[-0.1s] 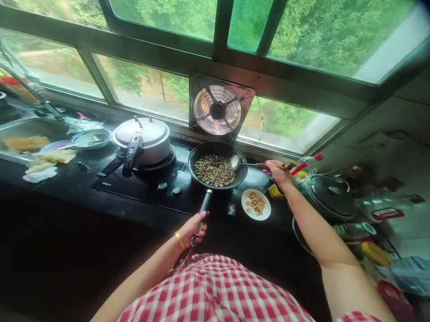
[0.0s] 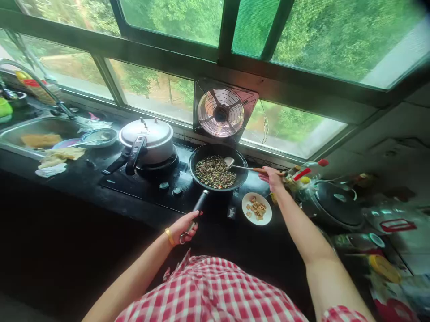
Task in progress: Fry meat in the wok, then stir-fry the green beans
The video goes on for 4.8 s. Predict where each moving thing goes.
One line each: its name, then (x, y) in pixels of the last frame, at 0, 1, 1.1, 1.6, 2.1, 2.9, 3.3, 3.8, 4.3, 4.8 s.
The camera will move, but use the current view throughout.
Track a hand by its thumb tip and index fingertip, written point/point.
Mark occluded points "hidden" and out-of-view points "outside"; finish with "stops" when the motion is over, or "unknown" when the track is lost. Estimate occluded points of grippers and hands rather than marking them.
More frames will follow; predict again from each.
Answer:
black wok: (218, 168) (201, 165) (197, 165) (196, 163) (200, 165) (196, 164) (197, 166) (195, 167) (191, 168) (194, 168)
metal spatula with wooden handle: (251, 168) (246, 168) (253, 169) (257, 161) (223, 166) (233, 163) (237, 162) (212, 172) (204, 179) (207, 179)
left hand: (199, 211)/(202, 214) (189, 206)/(192, 212) (189, 205)/(192, 211) (188, 207)/(190, 207) stops
right hand: (263, 167)/(261, 168) (253, 176)/(253, 175) (256, 167)/(257, 167) (266, 158)/(269, 157) (236, 176)/(234, 172) unknown

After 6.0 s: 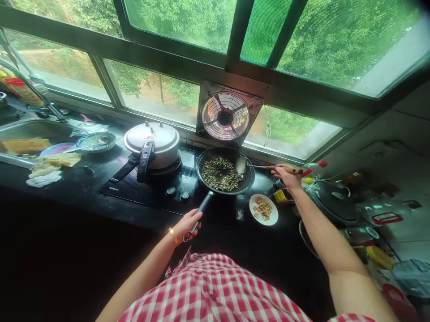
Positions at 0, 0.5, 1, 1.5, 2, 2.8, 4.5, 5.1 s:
metal spatula with wooden handle: (270, 167) (235, 175) (261, 195) (241, 182) (269, 167) (235, 164) (267, 167) (253, 163)
right hand: (275, 167)/(276, 166) (245, 188)/(242, 185) (279, 210)/(273, 208) (252, 187)/(250, 186) (275, 164)/(276, 164) (243, 172)/(243, 170) (272, 165)/(273, 165) (262, 163)/(263, 163)

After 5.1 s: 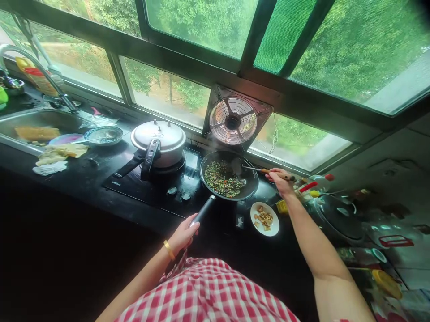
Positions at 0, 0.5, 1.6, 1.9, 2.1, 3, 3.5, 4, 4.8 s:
metal spatula with wooden handle: (259, 170) (247, 194) (252, 176) (273, 175) (269, 173) (251, 201) (237, 179) (283, 178) (241, 169)
right hand: (268, 171)/(269, 171) (264, 214)/(258, 211) (261, 165)/(261, 170) (278, 169)/(279, 169) (277, 170)/(277, 170) (265, 216)/(258, 212) (246, 183)/(243, 183) (285, 176)/(284, 176) (250, 178)/(249, 176)

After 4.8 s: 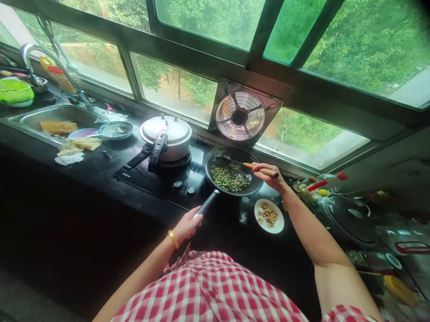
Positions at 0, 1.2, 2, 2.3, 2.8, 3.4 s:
metal spatula with wooden handle: (246, 165) (267, 172) (253, 196) (241, 198) (227, 195) (227, 195)
left hand: (203, 215)/(200, 207) (150, 240)/(151, 238) (146, 243)/(149, 241) (149, 236)/(151, 235) (129, 272)/(131, 269) (126, 231)/(125, 233)
right hand: (254, 173)/(253, 171) (277, 169)/(279, 170) (270, 222)/(266, 216) (248, 220)/(244, 217) (230, 236)/(229, 225) (188, 228)/(187, 226)

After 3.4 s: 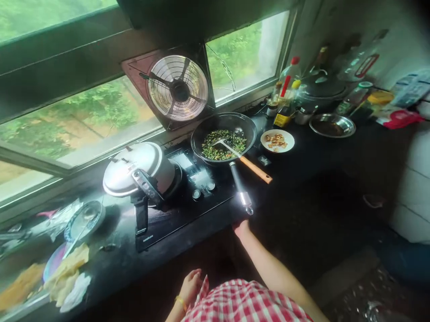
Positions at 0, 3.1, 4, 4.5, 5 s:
small white plate of fried meat: (277, 140) (277, 140) (276, 137) (271, 121) (267, 129)
empty white bowl: hidden hidden (305, 165) (300, 153) (300, 152)
right hand: (239, 211)/(237, 210) (272, 233)/(273, 235) (285, 148)/(288, 153) (282, 128)/(277, 131) (253, 169)/(248, 169)

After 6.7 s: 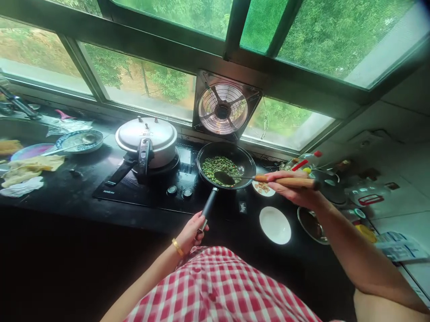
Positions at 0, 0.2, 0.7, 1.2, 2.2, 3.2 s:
metal spatula with wooden handle: (256, 178) (238, 169) (254, 160) (237, 154) (270, 159) (259, 185)
right hand: (265, 185)/(262, 181) (246, 172)/(244, 173) (262, 157)/(262, 158) (245, 158)/(242, 158) (275, 157)/(276, 157) (276, 195)/(272, 194)

